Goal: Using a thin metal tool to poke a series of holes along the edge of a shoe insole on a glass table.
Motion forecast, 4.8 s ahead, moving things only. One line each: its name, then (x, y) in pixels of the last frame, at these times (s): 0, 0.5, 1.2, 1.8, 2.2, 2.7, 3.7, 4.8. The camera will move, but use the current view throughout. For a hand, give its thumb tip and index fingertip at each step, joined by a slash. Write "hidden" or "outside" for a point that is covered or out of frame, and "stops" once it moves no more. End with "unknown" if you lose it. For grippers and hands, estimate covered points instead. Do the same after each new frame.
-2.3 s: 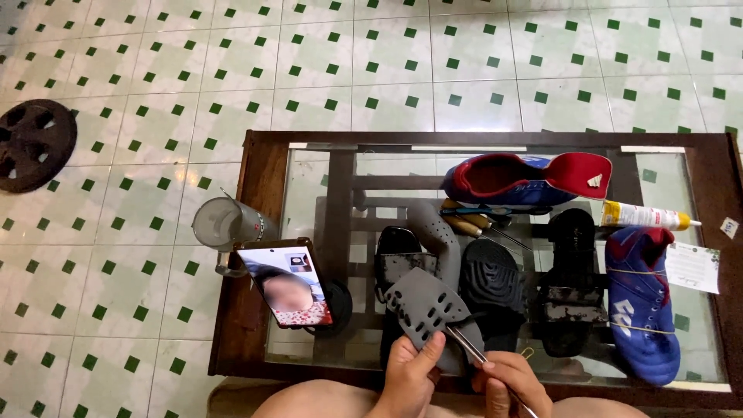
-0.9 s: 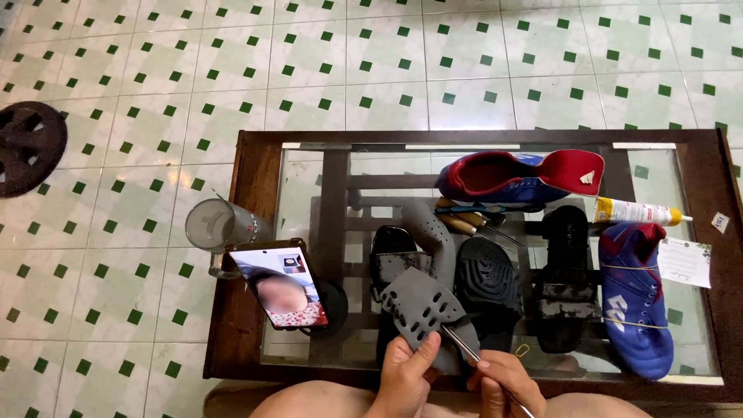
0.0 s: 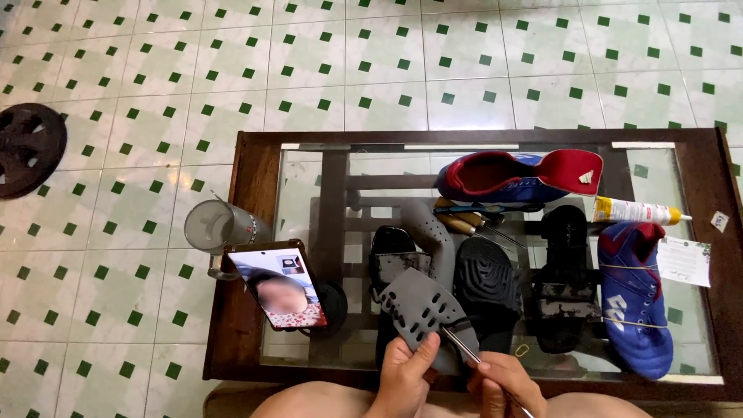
left hand: (433, 332)/(440, 334) (432, 334)/(436, 342) (434, 333)/(439, 342) (435, 332)/(432, 348) (434, 332)/(442, 335) (434, 330)/(435, 346) stops

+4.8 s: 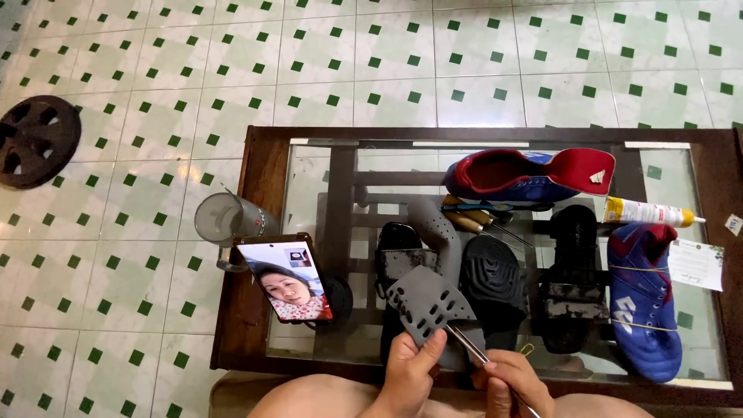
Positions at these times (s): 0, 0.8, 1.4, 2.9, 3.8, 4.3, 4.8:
left hand: (441, 331)/(435, 349) (438, 327)/(429, 348) (439, 329)/(437, 344) (437, 328)/(434, 344) (439, 329)/(445, 332) (436, 326)/(444, 312) (438, 328)/(446, 327)

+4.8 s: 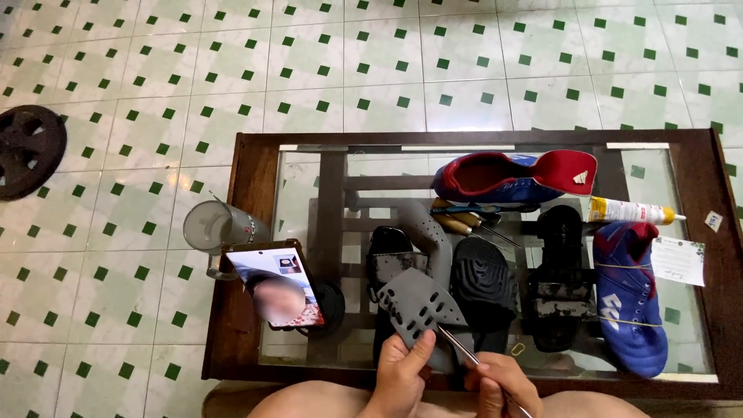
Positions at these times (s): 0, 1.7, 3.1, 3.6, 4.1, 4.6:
thin metal tool: (475, 361) hidden (525, 380) (470, 357) stops
left hand: (428, 330)/(436, 329) (425, 324)/(433, 311) (422, 324)/(427, 316) (418, 322)/(427, 309) (420, 321)/(427, 304) (421, 323)/(429, 318)

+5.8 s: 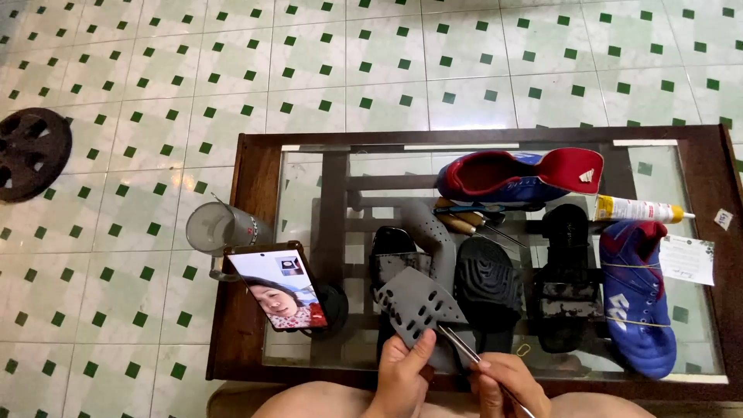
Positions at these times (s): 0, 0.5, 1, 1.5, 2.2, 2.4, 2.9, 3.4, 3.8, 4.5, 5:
left hand: (429, 329)/(435, 324) (431, 329)/(436, 331) (429, 329)/(438, 319) (427, 329)/(436, 320) (427, 327)/(437, 317) (428, 328)/(437, 316) (428, 327)/(434, 309) (429, 324)/(433, 304) (433, 322)/(440, 309) (431, 322)/(437, 317) (426, 322)/(434, 309)

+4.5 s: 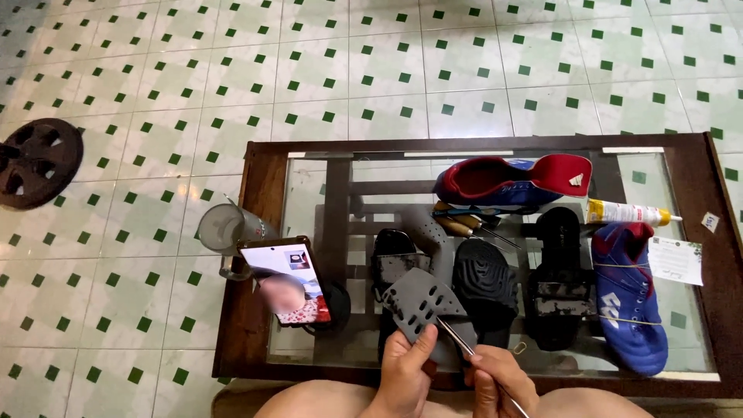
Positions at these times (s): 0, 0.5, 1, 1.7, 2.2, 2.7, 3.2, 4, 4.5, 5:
left hand: (431, 323)/(438, 319) (427, 323)/(434, 311) (430, 324)/(438, 311) (437, 331)/(428, 354) (426, 323)/(434, 315) (430, 327)/(423, 342) (427, 324)/(426, 332) (429, 328)/(435, 333) (430, 326)/(438, 326) (428, 325)/(436, 317)

